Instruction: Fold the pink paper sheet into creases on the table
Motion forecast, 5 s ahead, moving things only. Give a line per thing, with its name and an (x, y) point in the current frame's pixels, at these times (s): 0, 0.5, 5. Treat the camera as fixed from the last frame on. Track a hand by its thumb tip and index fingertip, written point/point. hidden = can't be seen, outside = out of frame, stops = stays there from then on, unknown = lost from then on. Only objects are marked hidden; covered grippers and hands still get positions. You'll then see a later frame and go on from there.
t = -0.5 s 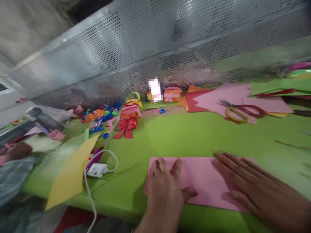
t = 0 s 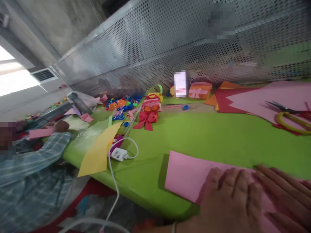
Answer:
pink paper sheet: (226, 189) (225, 192) (241, 175)
left hand: (263, 216)/(258, 186) (168, 190)/(163, 156) (184, 163)/(181, 169)

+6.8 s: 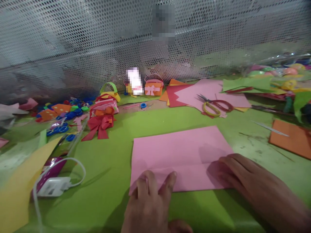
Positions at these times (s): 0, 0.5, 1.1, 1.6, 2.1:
pink paper sheet: (180, 162) (180, 163) (181, 163) (187, 163) (188, 164)
left hand: (185, 225)/(170, 174) (180, 223)/(170, 173) (186, 230)/(169, 172) (199, 207)/(199, 181) (140, 231)/(134, 184)
right hand: (224, 172)/(217, 165) (199, 215)/(193, 184) (213, 219)/(201, 180) (211, 209)/(201, 183) (211, 207)/(199, 181)

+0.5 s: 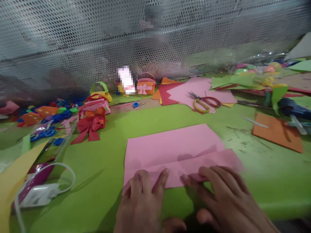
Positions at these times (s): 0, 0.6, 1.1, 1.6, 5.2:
pink paper sheet: (173, 160) (174, 160) (180, 159) (180, 160) (176, 161)
left hand: (175, 219)/(164, 170) (180, 225)/(163, 170) (191, 201)/(191, 175) (135, 232)/(128, 185) (122, 164)/(131, 159)
right hand: (192, 209)/(185, 179) (205, 210)/(193, 175) (204, 202)/(193, 178) (204, 199)/(192, 176) unknown

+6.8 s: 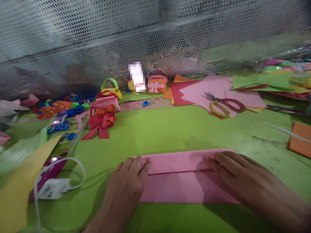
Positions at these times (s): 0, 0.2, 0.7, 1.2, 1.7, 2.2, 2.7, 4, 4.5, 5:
pink paper sheet: (185, 175) (185, 175) (185, 176) (185, 175) (186, 176) (185, 176) (187, 177) (176, 173) stops
left hand: (135, 171)/(149, 159) (133, 173)/(148, 160) (130, 176)/(147, 160) (130, 177)/(146, 159) (157, 172)/(147, 163) (156, 173)/(159, 163) (177, 188)/(173, 160) (174, 189)/(175, 164) unknown
right hand: (219, 168)/(209, 165) (219, 170)/(210, 167) (224, 174)/(212, 168) (232, 177)/(216, 173) (237, 180)/(208, 168) (223, 179)/(207, 163) (224, 183)/(207, 165) (189, 189)/(182, 164) (188, 189)/(183, 163) (167, 192)/(170, 156)

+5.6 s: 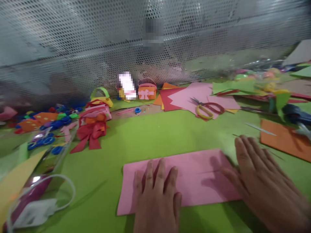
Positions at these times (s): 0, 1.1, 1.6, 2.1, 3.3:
pink paper sheet: (177, 179) (181, 180) (180, 181) (183, 183) (182, 161)
left hand: (175, 190)/(175, 167) (177, 194)/(166, 161) (129, 186)/(125, 164) (176, 190)/(163, 160) (157, 175)/(164, 157)

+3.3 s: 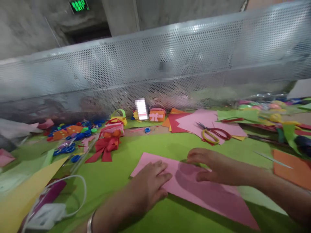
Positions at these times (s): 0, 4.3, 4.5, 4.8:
pink paper sheet: (190, 183) (177, 155) (178, 153) (175, 164)
left hand: (163, 194)/(171, 176) (151, 159)/(152, 161) (147, 158)/(150, 157) (146, 170)/(144, 149)

